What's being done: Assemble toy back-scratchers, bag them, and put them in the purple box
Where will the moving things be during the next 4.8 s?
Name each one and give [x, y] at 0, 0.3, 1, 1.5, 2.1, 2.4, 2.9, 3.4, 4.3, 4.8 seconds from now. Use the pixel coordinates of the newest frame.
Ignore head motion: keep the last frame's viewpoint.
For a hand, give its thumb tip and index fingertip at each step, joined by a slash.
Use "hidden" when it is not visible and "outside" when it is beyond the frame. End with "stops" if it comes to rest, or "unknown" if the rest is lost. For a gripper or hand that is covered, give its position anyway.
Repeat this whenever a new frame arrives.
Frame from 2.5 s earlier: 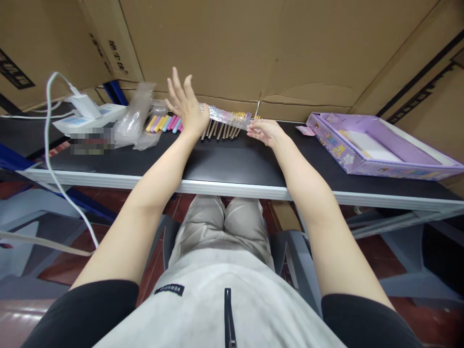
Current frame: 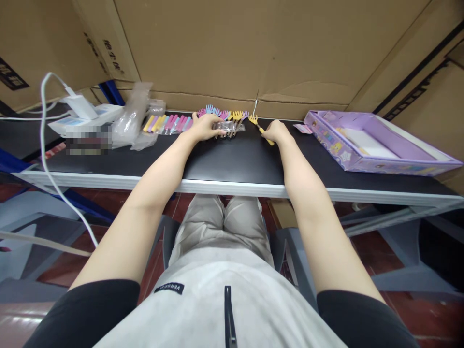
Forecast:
yellow toy back-scratcher: [257, 126] [258, 128] [253, 127] [246, 128] [233, 128] [225, 129] [222, 134] [222, 132] [204, 126] [203, 125]
clear plastic sleeve bag: [193, 125] [194, 125] [191, 126] [191, 126] [193, 125] [194, 125] [195, 126] [197, 126] [202, 126] [203, 125]
left hand: [227, 133]/[227, 126] [228, 134]/[227, 127] [221, 135]/[221, 126] [221, 136]/[222, 127] [223, 135]/[224, 128] [224, 133]/[226, 130] [222, 132]/[225, 133] [222, 136]/[223, 133] [227, 132]/[231, 138] [228, 132]/[232, 137]

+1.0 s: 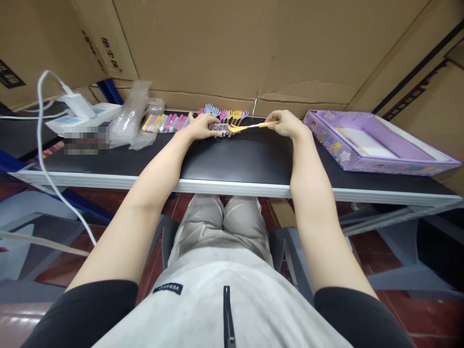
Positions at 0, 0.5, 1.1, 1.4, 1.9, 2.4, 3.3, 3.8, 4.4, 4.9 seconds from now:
yellow toy back-scratcher: [252, 127] [245, 127] [233, 127] [224, 129] [221, 133] [221, 132] [203, 125] [203, 125] [203, 122] [224, 115]
clear plastic sleeve bag: [190, 125] [190, 125] [192, 124] [193, 124] [194, 125] [197, 125] [202, 125] [203, 125] [203, 123] [227, 120]
left hand: [220, 134]/[221, 125] [220, 136]/[221, 126] [222, 134]/[223, 127] [224, 133]/[225, 129] [221, 132]/[224, 132] [221, 136]/[222, 133] [226, 132]/[231, 137] [227, 131]/[231, 136] [228, 131]/[233, 135] [233, 129]/[240, 132]
right hand: [257, 124]/[262, 122] [251, 129]/[255, 127] [243, 130]/[242, 128] [234, 132]/[235, 129] [244, 139]/[243, 136] [244, 138]/[244, 137] [222, 136]/[240, 133] [225, 134]/[235, 130] [226, 133]/[235, 131] [247, 110]/[248, 116]

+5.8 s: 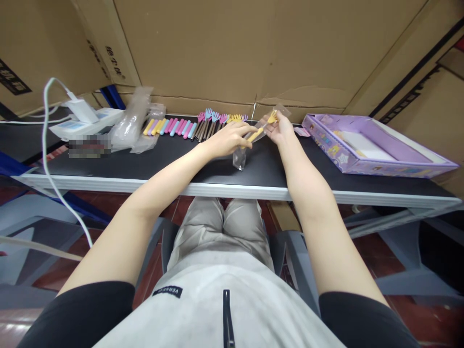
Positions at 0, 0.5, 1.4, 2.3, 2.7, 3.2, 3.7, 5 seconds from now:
yellow toy back-scratcher: [261, 130] [255, 127] [247, 120] [221, 124] [214, 129] [210, 130] stops
clear plastic sleeve bag: [257, 133] [254, 128] [247, 120] [222, 124] [217, 129] [214, 130] stops
left hand: [244, 146]/[251, 150] [222, 144]/[237, 144] [222, 127]/[226, 125] [198, 130]/[200, 124] [191, 131]/[194, 126] [194, 135]/[188, 124] [203, 131]/[205, 122] [210, 134]/[216, 131]
right hand: [269, 97]/[266, 112] [272, 100]/[269, 110] [267, 98]/[263, 108] [253, 128]/[253, 123] [251, 135]/[251, 128] [249, 137]/[247, 130] [249, 136]/[247, 130] [295, 133]/[304, 129]

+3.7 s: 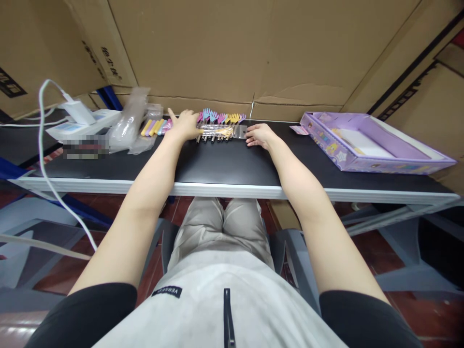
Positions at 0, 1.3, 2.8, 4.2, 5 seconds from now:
yellow toy back-scratcher: [209, 131] [208, 130] [210, 130] [206, 132] [198, 133]
clear plastic sleeve bag: [213, 131] [211, 130] [212, 130] [206, 132] [198, 132]
small purple label card: hidden hidden [297, 126] [250, 118] [249, 121]
left hand: [201, 131]/[203, 121] [208, 134]/[214, 131] [208, 134]/[214, 129] [220, 127]/[225, 124] [232, 135]/[234, 123]
right hand: [247, 136]/[245, 130] [294, 131]/[302, 127] [298, 130]/[301, 129] [254, 119]/[253, 112] [248, 129]/[252, 121]

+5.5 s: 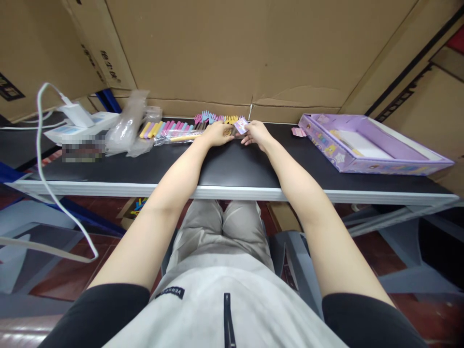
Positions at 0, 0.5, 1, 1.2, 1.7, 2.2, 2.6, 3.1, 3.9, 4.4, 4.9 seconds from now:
small purple label card: [241, 126] [242, 129] [245, 126] [248, 118] [255, 114] [256, 116] [252, 120] [247, 125] stops
left hand: [231, 137]/[232, 128] [232, 138]/[233, 130] [232, 139]/[235, 127] [235, 138]/[236, 125] [243, 135]/[240, 119] [244, 138]/[241, 121] [242, 137]/[240, 121] [241, 139]/[238, 123] [233, 127]/[236, 130] stops
right hand: [240, 130]/[242, 127] [241, 127]/[245, 128] [248, 125]/[249, 127] [249, 117]/[251, 119] [254, 115]/[254, 114] [256, 117]/[253, 114] [252, 121]/[256, 116] [247, 129]/[251, 122] [245, 129]/[252, 122] [246, 133]/[248, 125] [248, 132]/[249, 127]

